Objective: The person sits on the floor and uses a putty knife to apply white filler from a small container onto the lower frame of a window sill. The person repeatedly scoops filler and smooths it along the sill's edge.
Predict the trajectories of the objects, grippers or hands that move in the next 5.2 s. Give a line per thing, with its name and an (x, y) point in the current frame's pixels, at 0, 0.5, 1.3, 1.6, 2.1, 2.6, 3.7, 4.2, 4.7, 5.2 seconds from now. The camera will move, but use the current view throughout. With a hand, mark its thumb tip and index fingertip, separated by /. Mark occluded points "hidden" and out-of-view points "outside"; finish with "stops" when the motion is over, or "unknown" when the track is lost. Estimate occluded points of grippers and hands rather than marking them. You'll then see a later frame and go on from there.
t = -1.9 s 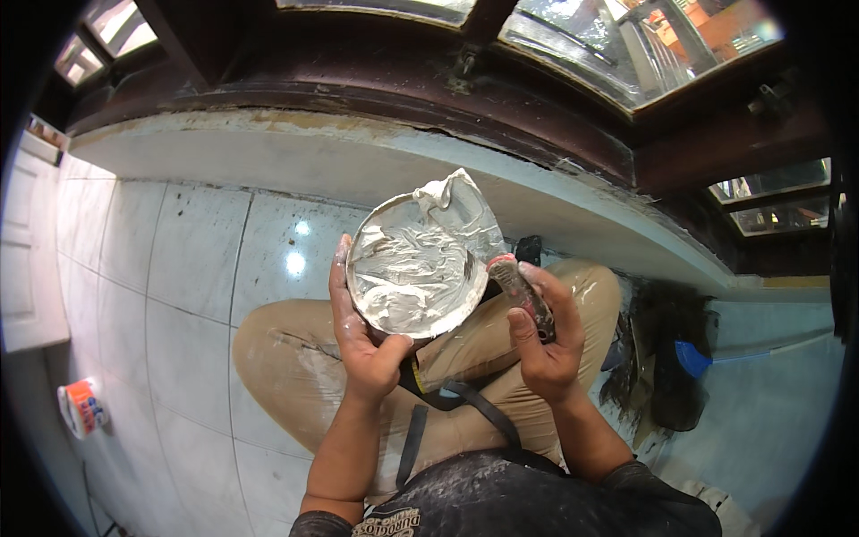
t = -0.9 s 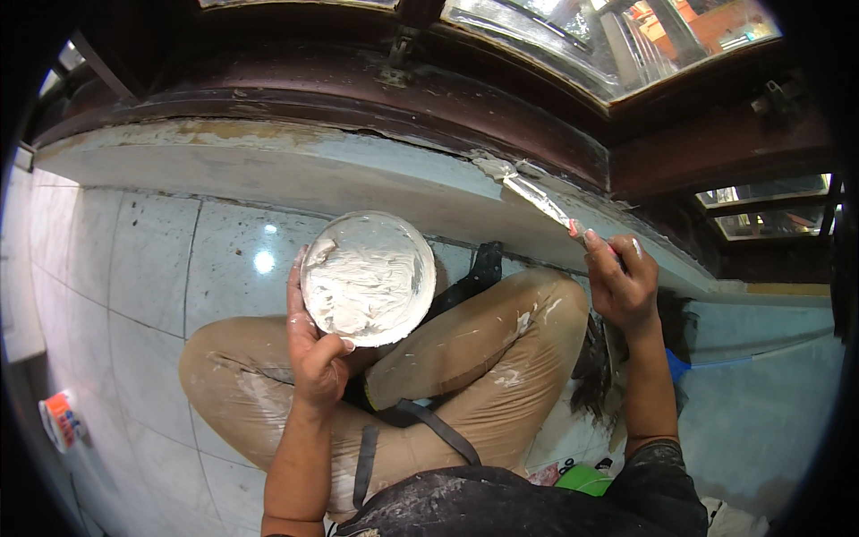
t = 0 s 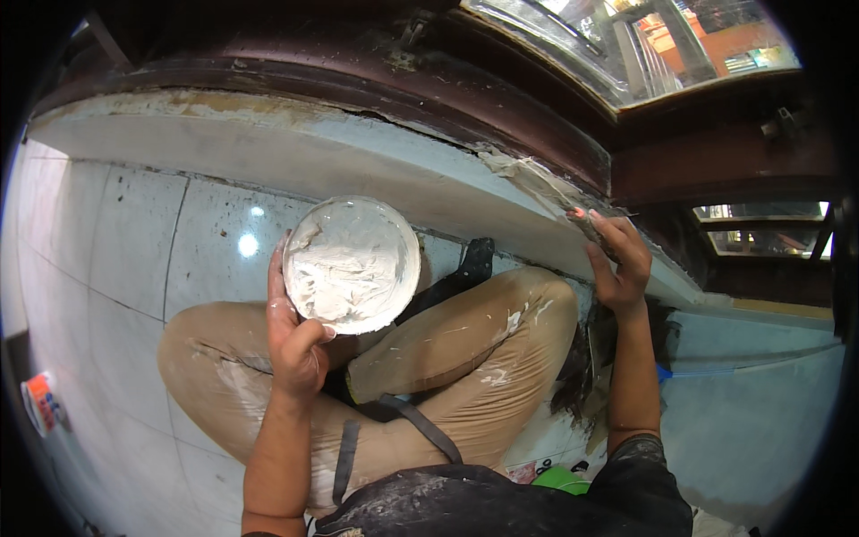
small round container of white filler: (350, 266) (355, 267) (355, 268) (344, 268) (314, 259) (254, 244) (234, 244) stops
putty knife: (569, 209) (558, 201) (615, 222) (567, 254) (490, 231) (430, 178) (502, 247) (489, 236) (447, 188) (356, 201)
left hand: (322, 330)/(291, 239) (324, 327)/(295, 239) (325, 329)/(295, 240) (319, 334)/(284, 235) (287, 330)/(264, 236) (239, 313)/(217, 248) (227, 304)/(199, 249) (229, 302)/(202, 247) stops
right hand: (588, 243)/(591, 214) (580, 241)/(583, 211) (635, 268)/(647, 232) (560, 312)/(584, 271) (432, 277)/(513, 235) (328, 185)/(445, 181) (445, 304)/(498, 253) (437, 284)/(494, 248) (356, 200)/(440, 194) (297, 273)/(375, 208)

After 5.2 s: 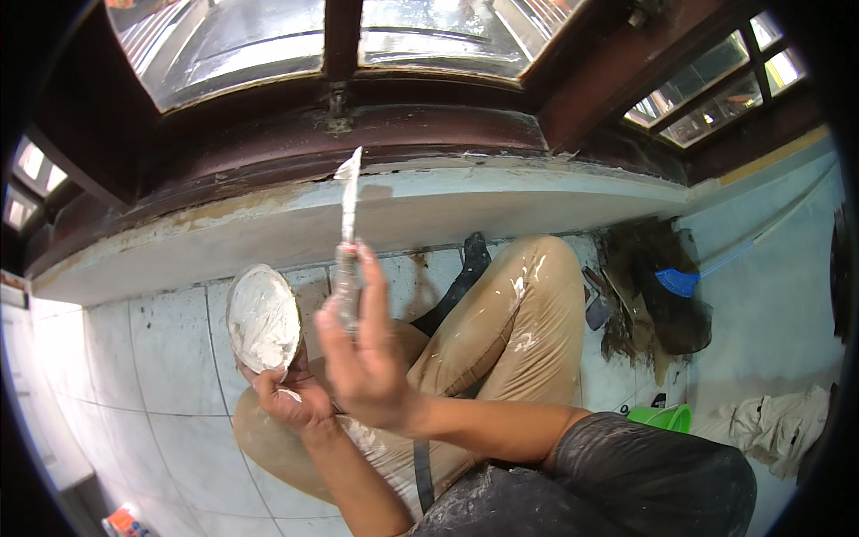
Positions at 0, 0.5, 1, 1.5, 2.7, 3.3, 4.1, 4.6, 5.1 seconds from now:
small round container of white filler: (263, 321) (269, 318) (273, 314) stops
putty knife: (348, 242) (477, 209) (493, 196) (499, 181) (509, 180) (512, 181) (516, 177) (510, 175) (495, 186)
left hand: (276, 372)/(244, 339) (282, 367)/(241, 333) (285, 363)/(244, 331) stops
right hand: (325, 312)/(364, 242) (516, 239)/(487, 207) (528, 216)/(496, 191) (536, 201)/(506, 175) (544, 194)/(513, 165) (545, 196)/(515, 166) (554, 194)/(525, 164) (549, 193)/(522, 161) (542, 198)/(512, 171)

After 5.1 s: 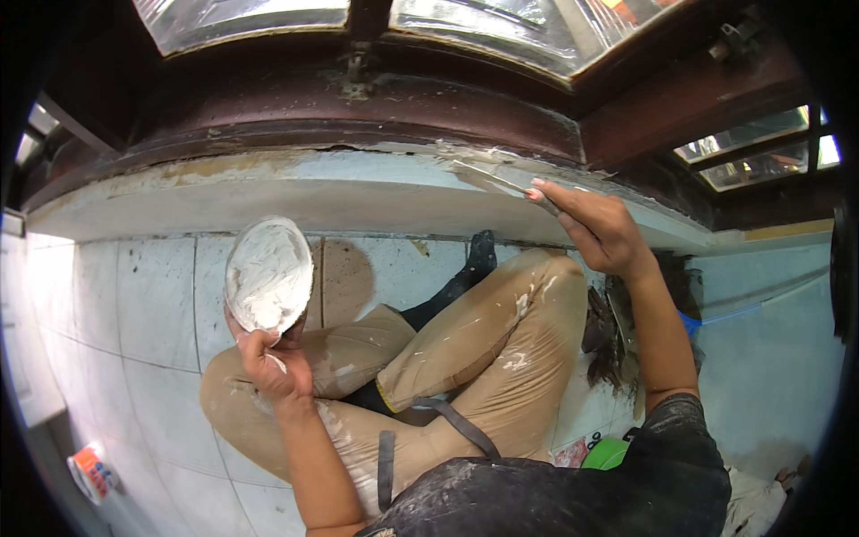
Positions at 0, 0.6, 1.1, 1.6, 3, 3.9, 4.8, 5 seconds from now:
small round container of white filler: (268, 277) (272, 277) (269, 277) (268, 279) (324, 272) (327, 274) (330, 274) (318, 276)
putty knife: (525, 192) (570, 211) (542, 197) (587, 192) (478, 321) (510, 291) (476, 309) (475, 300)
left hand: (268, 330)/(234, 288) (267, 330)/(237, 289) (265, 330)/(234, 288) (265, 333)/(233, 289) (314, 346)/(279, 269) (311, 341)/(272, 259) (306, 334)/(284, 265) (298, 337)/(273, 269)
right hand: (572, 217)/(547, 180) (605, 243)/(585, 205) (580, 227)/(557, 191) (628, 223)/(611, 187) (520, 347)/(491, 329) (547, 317)/(522, 295) (495, 354)/(495, 317) (504, 339)/(506, 290)

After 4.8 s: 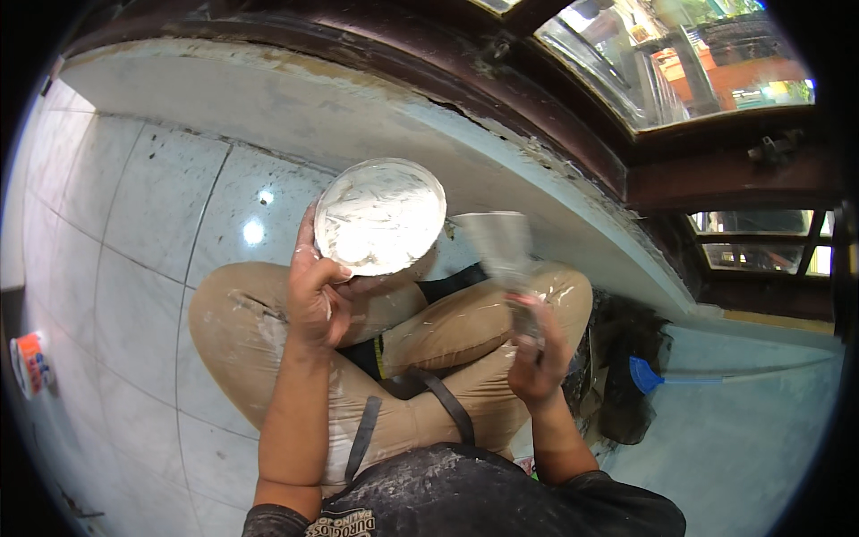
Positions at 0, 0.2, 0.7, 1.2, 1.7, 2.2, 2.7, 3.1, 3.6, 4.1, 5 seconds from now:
small round container of white filler: (380, 217) (366, 216) (361, 219) (342, 207) (284, 197) (314, 197) (326, 205) (320, 197) (319, 204) stops
putty knife: (514, 285) (510, 279) (553, 234) (521, 177) (454, 148) (460, 196) (417, 293) (568, 237) (521, 206) (468, 180) (581, 239)
left hand: (342, 267)/(330, 197) (332, 268)/(318, 197) (332, 273)/(311, 198) (312, 265)/(296, 195) (269, 255)/(242, 204) (295, 257)/(263, 188) (299, 255)/(279, 193) (298, 255)/(265, 190) (296, 260)/(265, 195) (296, 259)/(267, 195) (300, 253)/(273, 192)
right hand: (518, 330)/(531, 294) (529, 319)/(538, 278) (525, 266)/(550, 252) (452, 173)/(519, 184) (375, 163)/(454, 163) (468, 293)/(469, 203) (443, 335)/(420, 303) (557, 267)/(567, 237) (489, 234)/(524, 208) (417, 222)/(474, 191) (561, 256)/(577, 236)

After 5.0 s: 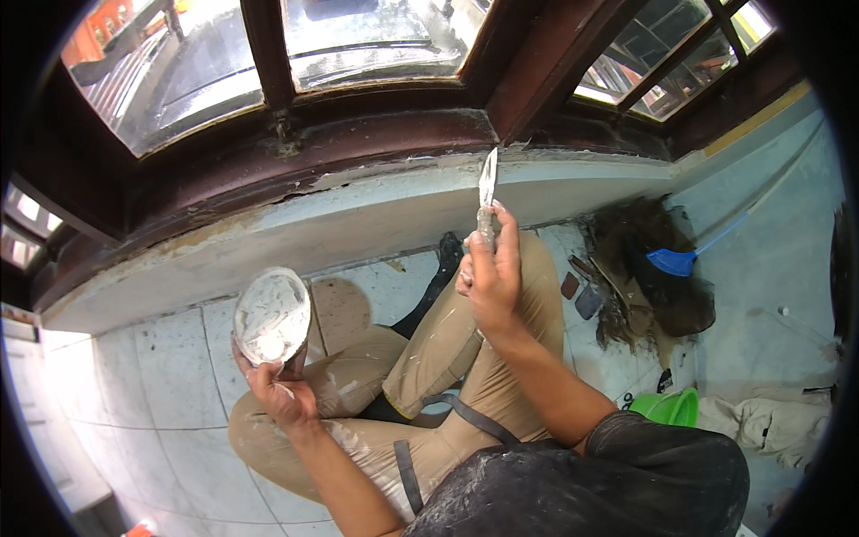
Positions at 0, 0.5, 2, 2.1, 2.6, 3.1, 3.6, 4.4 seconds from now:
small round container of white filler: (272, 317) (273, 314) (274, 316) (278, 313) (281, 308) (280, 304) (285, 298) (292, 298)
putty knife: (486, 205) (385, 217) (327, 312) (339, 320) (397, 347) (375, 295) (384, 318) (405, 180)
left hand: (274, 364)/(238, 329) (272, 357)/(241, 324) (278, 361)/(241, 323) (282, 359)/(247, 320) (287, 354)/(246, 317) (307, 351)/(240, 315) (308, 346)/(247, 318) (306, 341)/(251, 318)
right hand: (474, 236)/(484, 204) (362, 260)/(391, 216) (350, 356)/(328, 308) (367, 360)/(336, 325) (434, 356)/(397, 337) (411, 299)/(381, 281) (406, 311)/(385, 303) (437, 192)/(417, 171)

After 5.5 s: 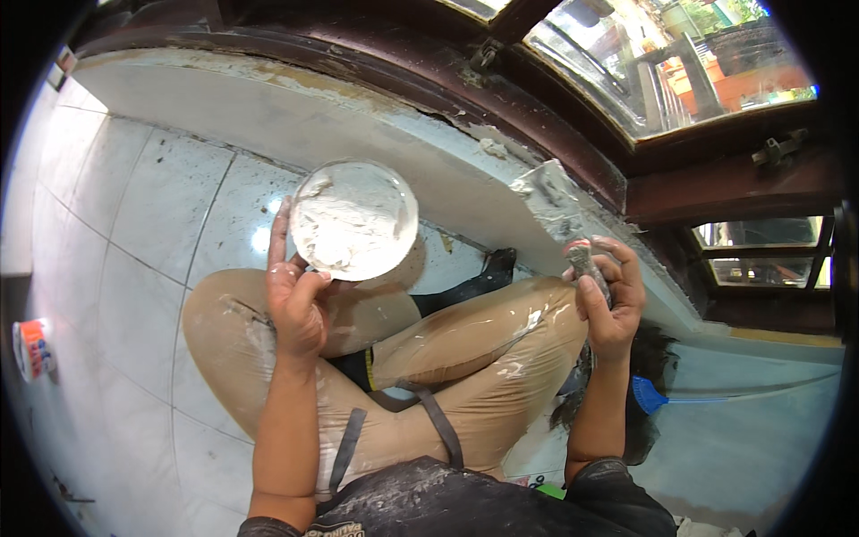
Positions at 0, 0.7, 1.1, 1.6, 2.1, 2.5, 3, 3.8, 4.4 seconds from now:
small round container of white filler: (353, 222) (372, 223) (356, 219) (349, 215) (351, 215) (352, 219) (343, 220) (235, 206) (266, 202)
putty knife: (572, 239) (496, 327) (541, 228) (552, 199) (541, 196) (582, 233) (511, 219) (413, 146) (459, 202)
left hand: (325, 274)/(291, 202) (332, 272)/(317, 205) (313, 273)/(294, 200) (308, 272)/(290, 199) (313, 265)/(297, 196) (315, 270)/(298, 202) (303, 274)/(285, 204) (206, 273)/(193, 219) (233, 268)/(216, 209)
right hand: (584, 279)/(593, 241) (525, 352)/(514, 330) (536, 280)/(558, 236) (567, 236)/(574, 205) (554, 236)/(563, 204) (578, 286)/(598, 243) (475, 261)/(527, 223) (330, 152)/(427, 151) (461, 274)/(466, 188)

